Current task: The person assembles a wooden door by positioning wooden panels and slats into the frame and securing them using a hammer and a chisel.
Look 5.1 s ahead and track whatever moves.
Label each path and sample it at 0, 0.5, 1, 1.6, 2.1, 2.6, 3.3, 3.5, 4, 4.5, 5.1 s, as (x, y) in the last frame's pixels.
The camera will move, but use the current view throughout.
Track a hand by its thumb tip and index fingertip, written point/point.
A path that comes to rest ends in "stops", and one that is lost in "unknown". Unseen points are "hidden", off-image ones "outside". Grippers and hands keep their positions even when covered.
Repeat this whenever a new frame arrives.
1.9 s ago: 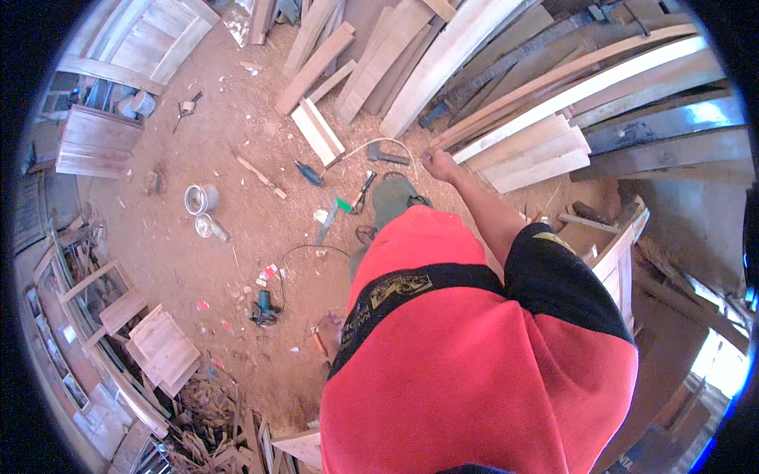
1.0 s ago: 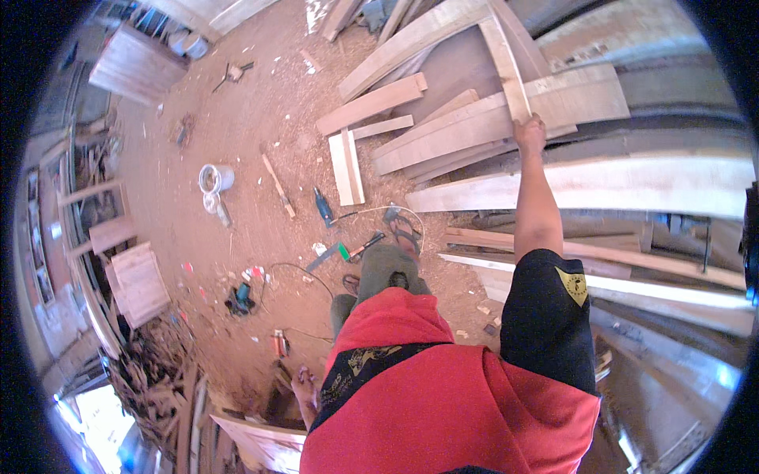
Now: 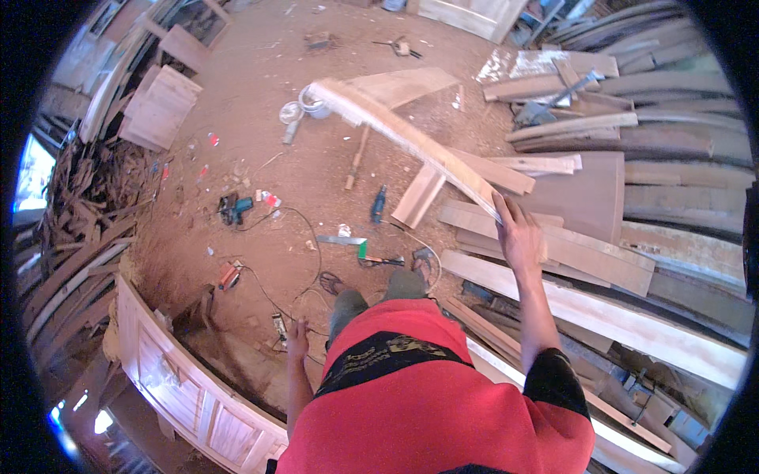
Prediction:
L-shaped plywood guide jig: (385, 91) (127, 269) (138, 398) (195, 463) (418, 355) (402, 184) (262, 123) (261, 117) (337, 88) (508, 174) (335, 414)
claw hammer with orange and black handle: (382, 261) (382, 261) (382, 261) (382, 261) (382, 261) (382, 261) (382, 261) (372, 265) (344, 317) (292, 386) (212, 424)
left hand: (300, 320)/(304, 319) (127, 264)/(128, 241) (134, 405)/(124, 389) outside/(222, 469) (400, 375)/(403, 359) (362, 190)/(356, 184) (220, 206)/(218, 202) (218, 201)/(216, 205) (269, 165)/(277, 166) (436, 315)/(435, 330) outside
right hand: (501, 221)/(497, 194) (244, 280)/(218, 280) (201, 264)/(186, 264) (174, 283)/(173, 285) (206, 357)/(210, 361) (319, 361)/(325, 362) (382, 262)/(386, 258) (376, 268)/(377, 266) (332, 326)/(336, 326) (280, 372)/(281, 371) (195, 395)/(206, 399)

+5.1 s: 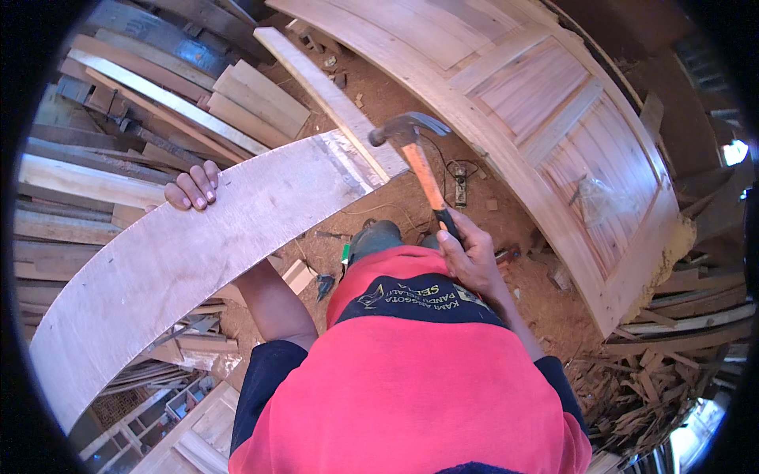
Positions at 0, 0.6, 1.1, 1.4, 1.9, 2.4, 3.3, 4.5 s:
L-shaped plywood guide jig: (204, 241) (210, 198) (195, 190) (171, 200) (148, 170) (151, 151) (162, 114) (344, 101)
claw hammer with orange and black handle: (426, 180) (411, 166) (384, 166) (355, 156) (174, 161) (186, 159) hidden (544, 376)
left hand: (155, 210)/(186, 212) (158, 154)/(187, 172) (160, 144)/(182, 163) (171, 149)/(193, 165) (261, 150)/(276, 165) (281, 161)/(295, 167) (298, 155)/(301, 162) (246, 49)/(308, 43)
right hand: (442, 234)/(440, 214) (432, 224)/(436, 201) (404, 224)/(410, 205) (378, 221)/(386, 194) (242, 206)/(244, 172) (253, 204)/(258, 173) (74, 118)/(88, 98) (498, 358)/(502, 359)

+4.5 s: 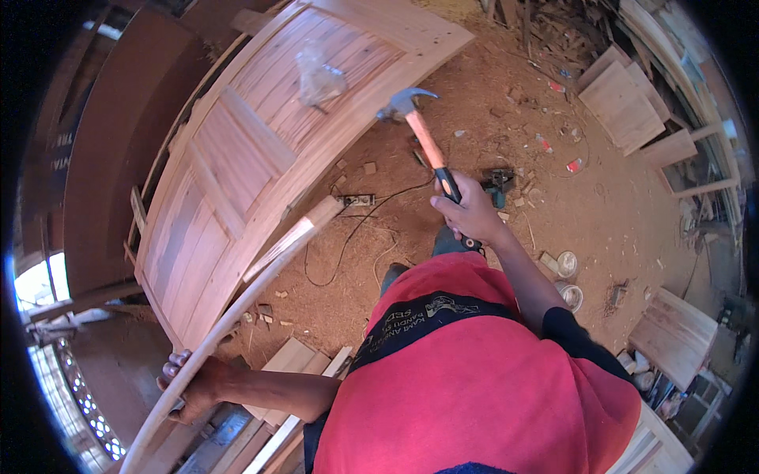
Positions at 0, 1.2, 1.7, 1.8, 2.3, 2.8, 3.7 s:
L-shaped plywood guide jig: (197, 360) (349, 48) (351, 58) (351, 59) (400, 27) (391, 33) (397, 31)
claw hammer with orange and black handle: (431, 148) (470, 88) (457, 96) (458, 93) (495, 83) (490, 71) (482, 50)
left hand: (168, 405)/(164, 378) (332, 47)/(325, 55) (338, 57)/(328, 66) (339, 59)/(330, 68) (395, 21)/(385, 32) (379, 26)/(373, 39) (374, 26)/(364, 34)
right hand: (434, 203)/(439, 195) (451, 103)/(463, 109) (446, 112)/(454, 115) (448, 108)/(454, 112) (487, 91)/(487, 96) (481, 81)/(484, 85) (471, 59)/(474, 61)

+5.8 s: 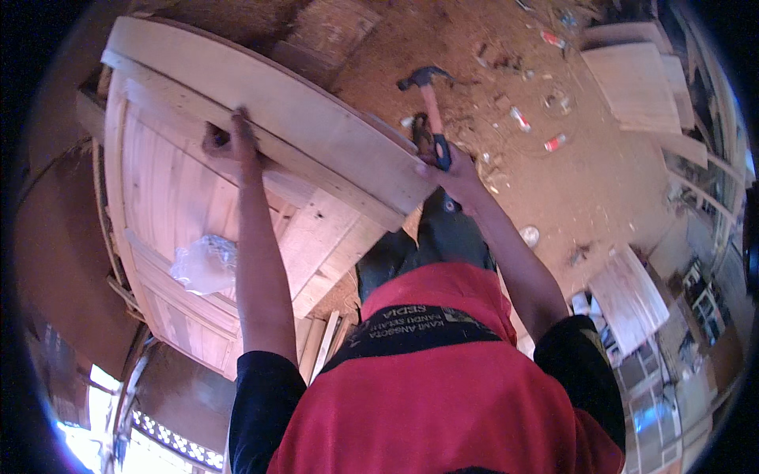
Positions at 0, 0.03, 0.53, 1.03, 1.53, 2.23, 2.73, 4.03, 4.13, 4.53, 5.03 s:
L-shaped plywood guide jig: (270, 115) (269, 112) (249, 103) (248, 108) (278, 124) (292, 124) (286, 132) (270, 120) (269, 123) (268, 123) (256, 107)
claw hammer with orange and black handle: (434, 118) (433, 116) (441, 124) (444, 125) (441, 122) (438, 120) (465, 134) (408, 227) (400, 252) (391, 253) (402, 197)
left hand: (235, 113)/(208, 124) (235, 113)/(207, 125) (207, 86)/(180, 99) (210, 85)/(182, 96) (202, 77)/(181, 89) (281, 74)/(263, 63) (334, 85)/(321, 88) (340, 86)/(319, 89) (341, 86)/(320, 91) (342, 83)/(321, 88) (339, 85)/(328, 77)
right hand: (417, 169)/(429, 151) (417, 169)/(429, 151) (424, 173)/(435, 156) (429, 178)/(440, 162) (428, 165)/(438, 154) (420, 171)/(427, 150) (461, 178)/(466, 176) (443, 245)/(445, 226) (440, 255)/(436, 236) (436, 251)/(428, 231) (420, 221)/(423, 200)

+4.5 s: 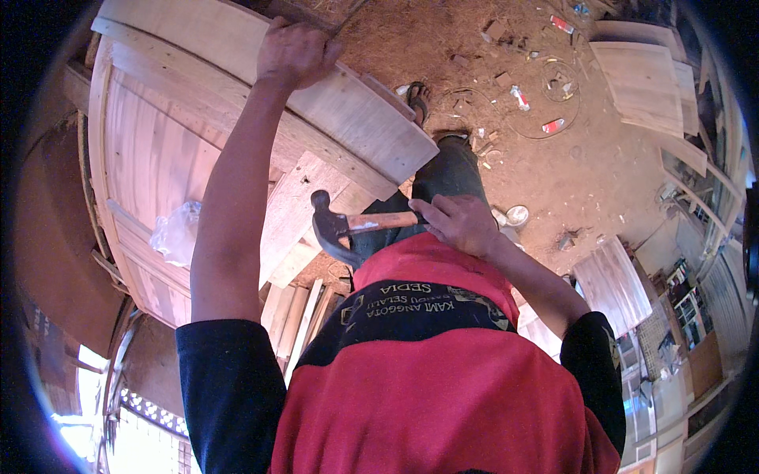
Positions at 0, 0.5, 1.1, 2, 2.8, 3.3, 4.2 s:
L-shaped plywood guide jig: (254, 81) (241, 64) (192, 31) (187, 29) (187, 30) (185, 30) (205, 34)
claw hammer with orange and black handle: (379, 222) (396, 163) (354, 58) (337, 55) (336, 50) stops
left hand: (337, 40)/(313, 46) (333, 42)/(322, 34) (164, 32)/(138, 49) stops
right hand: (427, 222)/(420, 201) (414, 189)/(417, 167) (344, 88)/(354, 77) (334, 88)/(346, 87) (329, 83)/(339, 80) stops

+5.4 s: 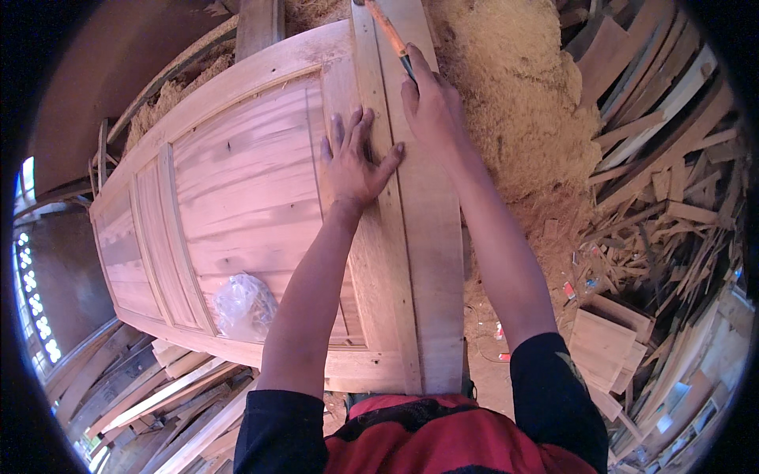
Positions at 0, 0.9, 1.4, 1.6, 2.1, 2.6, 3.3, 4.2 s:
L-shaped plywood guide jig: (415, 184) (418, 191) (410, 172) (400, 173) (385, 211) (394, 225) (414, 302) (414, 302)
claw hammer with orange and black handle: (391, 36) (416, 148) (444, 289) (364, 332) (299, 323) (301, 320) (301, 320) hidden
teal and black circular saw: hidden hidden hidden hidden hidden hidden (433, 359) (431, 344)
left hand: (402, 151)/(367, 111) (407, 158)/(357, 115) (398, 150)/(359, 115) (389, 149)/(354, 116) (370, 133)/(339, 108) (375, 116)/(350, 94) (401, 313)/(402, 284) (320, 258)/(333, 239)
right hand: (407, 81)/(414, 49) (440, 197)/(440, 159) (431, 333)/(445, 307) (378, 378)/(379, 346) (309, 389)/(309, 372) (339, 416)/(336, 407) (385, 371)/(389, 368) (408, 344)/(416, 337)

